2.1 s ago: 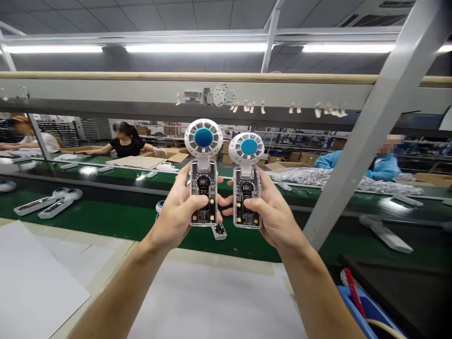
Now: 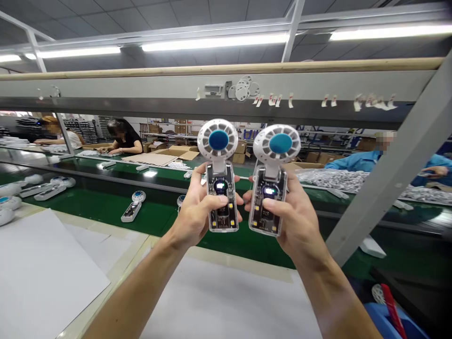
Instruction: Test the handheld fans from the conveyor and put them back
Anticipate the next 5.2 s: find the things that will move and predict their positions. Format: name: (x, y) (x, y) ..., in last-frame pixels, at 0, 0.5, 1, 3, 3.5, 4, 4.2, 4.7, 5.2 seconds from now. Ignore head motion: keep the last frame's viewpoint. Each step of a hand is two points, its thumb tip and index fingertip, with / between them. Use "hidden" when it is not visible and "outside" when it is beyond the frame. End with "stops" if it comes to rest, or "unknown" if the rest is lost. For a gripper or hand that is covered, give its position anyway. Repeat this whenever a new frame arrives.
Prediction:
white handheld fan with blue hub: (220, 176) (113, 192) (212, 196) (105, 187) stops
white handheld fan with blue hub: (271, 180) (277, 191) (281, 199) (214, 211) stops
white handheld fan with blue hub: hidden hidden hidden (284, 219) (249, 183) (252, 182) (258, 179) (262, 182) (260, 183)
left hand: (234, 195)/(220, 169) (152, 166)/(144, 174) (215, 196)/(209, 191) (210, 218)/(214, 216) (206, 216)/(211, 214) stops

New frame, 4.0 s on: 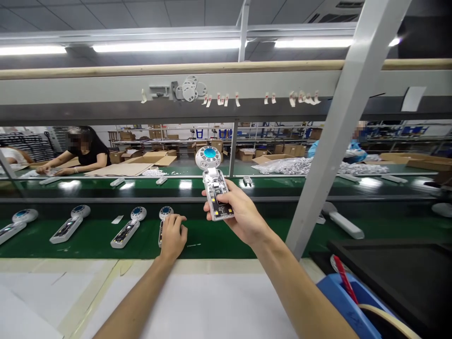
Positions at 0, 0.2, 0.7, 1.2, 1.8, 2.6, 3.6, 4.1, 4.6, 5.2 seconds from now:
white handheld fan with blue hub: (215, 183) (218, 180) (218, 185) (207, 187) (202, 189) (197, 184) (212, 201) (219, 205) (211, 253) hidden
left hand: (181, 224)/(186, 220) (181, 225)/(186, 221) (182, 226)/(187, 222) (181, 226)/(187, 223) (181, 226)/(187, 223) (180, 225)/(186, 224) (221, 236)/(223, 211) (226, 235)/(228, 208) (191, 263)/(200, 249) (186, 246)/(193, 237)
right hand: (215, 196)/(212, 181) (217, 198)/(219, 176) (218, 205)/(218, 172) (215, 207)/(216, 172) (215, 204)/(213, 178) (217, 203)/(221, 169) (212, 190)/(216, 184) (210, 191)/(212, 186) (199, 253)/(202, 228) (188, 284)/(183, 274)

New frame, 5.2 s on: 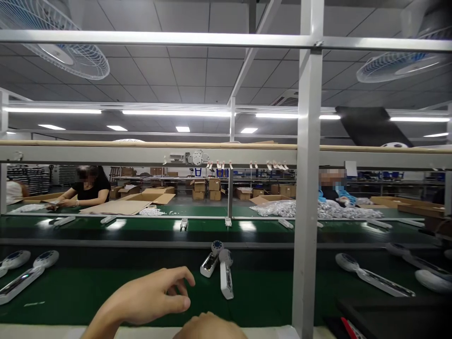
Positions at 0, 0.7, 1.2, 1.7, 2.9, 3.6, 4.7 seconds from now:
white handheld fan with blue hub: (210, 259) (202, 255) (195, 253) (176, 225) (170, 224) (165, 233) (181, 227)
white handheld fan with blue hub: (226, 273) (225, 264) (243, 246) (238, 228) (192, 230) (193, 237) (217, 227)
left hand: (188, 301)/(195, 290) (199, 265)/(191, 255) (197, 244)/(198, 250) (176, 224)/(183, 221) (192, 237)/(188, 213) (190, 248)/(184, 208) (197, 243)/(188, 215)
right hand: outside (223, 282)/(222, 262) (233, 240)/(231, 247) (237, 228)/(231, 230) (223, 247)/(224, 221) (219, 252)/(230, 209) (225, 246)/(227, 214)

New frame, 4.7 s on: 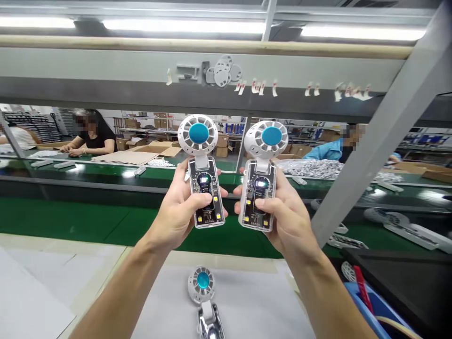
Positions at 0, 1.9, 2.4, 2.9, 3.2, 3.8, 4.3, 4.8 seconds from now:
white handheld fan with blue hub: (203, 171) (184, 222) (151, 237) stops
white handheld fan with blue hub: (261, 175) (262, 236) (244, 253) stops
white handheld fan with blue hub: hidden (219, 219) (209, 218) (192, 204) (193, 178) (199, 175) stops
white handheld fan with blue hub: hidden (290, 213) (280, 215) (246, 195) (244, 180) (245, 178) (243, 177) (242, 181)
left hand: (217, 194)/(203, 162) (180, 209)/(172, 205) (210, 214)/(205, 215) (201, 199)/(201, 202) (199, 189)/(193, 175) (210, 201)/(195, 164) stops
right hand: (252, 199)/(254, 163) (235, 213)/(240, 212) (257, 218)/(262, 215) (237, 193)/(235, 199) (240, 190)/(239, 180) (239, 198)/(243, 162) (237, 201)/(239, 164) (237, 200)/(236, 164)

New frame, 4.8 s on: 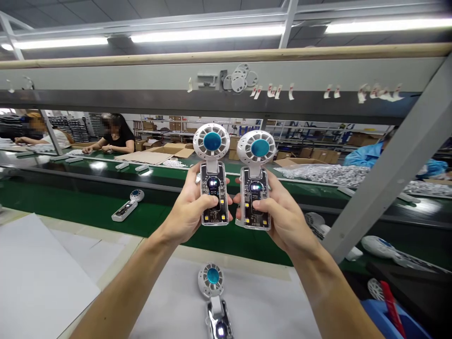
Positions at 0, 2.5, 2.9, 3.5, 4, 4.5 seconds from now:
white handheld fan with blue hub: (213, 174) (172, 278) (163, 308) stops
white handheld fan with blue hub: (255, 181) (298, 229) (216, 225) (206, 218) stops
white handheld fan with blue hub: hidden (190, 206) (190, 206) (181, 198) (180, 184) (200, 166)
white handheld fan with blue hub: hidden hidden (239, 217) (225, 211) (215, 212) (246, 164)
left hand: (224, 196)/(211, 165) (177, 303)/(177, 258) outside/(163, 299) (185, 200)/(180, 199) (179, 182)/(186, 185) (213, 190)/(198, 159)
right hand: (250, 199)/(250, 165) (242, 195)/(239, 189) (211, 213)/(215, 213) (223, 225)/(227, 221) (214, 216)/(216, 220) (243, 185)/(247, 172)

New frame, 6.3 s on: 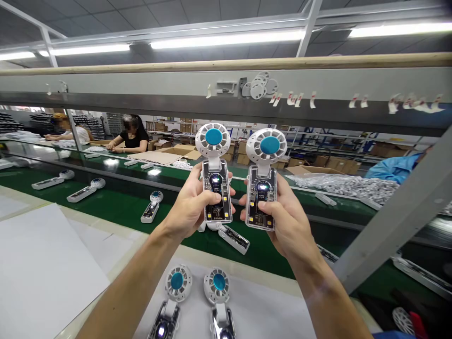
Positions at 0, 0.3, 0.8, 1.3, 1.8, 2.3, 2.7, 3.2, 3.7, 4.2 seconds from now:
white handheld fan with blue hub: (215, 173) (217, 174) (118, 190) (229, 221) (206, 231) stops
white handheld fan with blue hub: (263, 179) hidden (266, 213) (266, 220) (234, 230) (234, 230) (234, 230) (234, 230) hidden hidden
white handheld fan with blue hub: (202, 226) (202, 226) (202, 226) (202, 226) (167, 208) (178, 204) (192, 198) (241, 177) (227, 175) (222, 176)
white handheld fan with blue hub: (230, 235) (230, 235) (230, 235) (230, 235) (230, 235) (232, 223) (236, 206) (281, 181) (266, 182) (264, 184)
left hand: (226, 195)/(216, 167) (229, 198)/(219, 168) (161, 167)/(148, 176) (242, 206)/(237, 207) (186, 199)/(180, 195) unknown

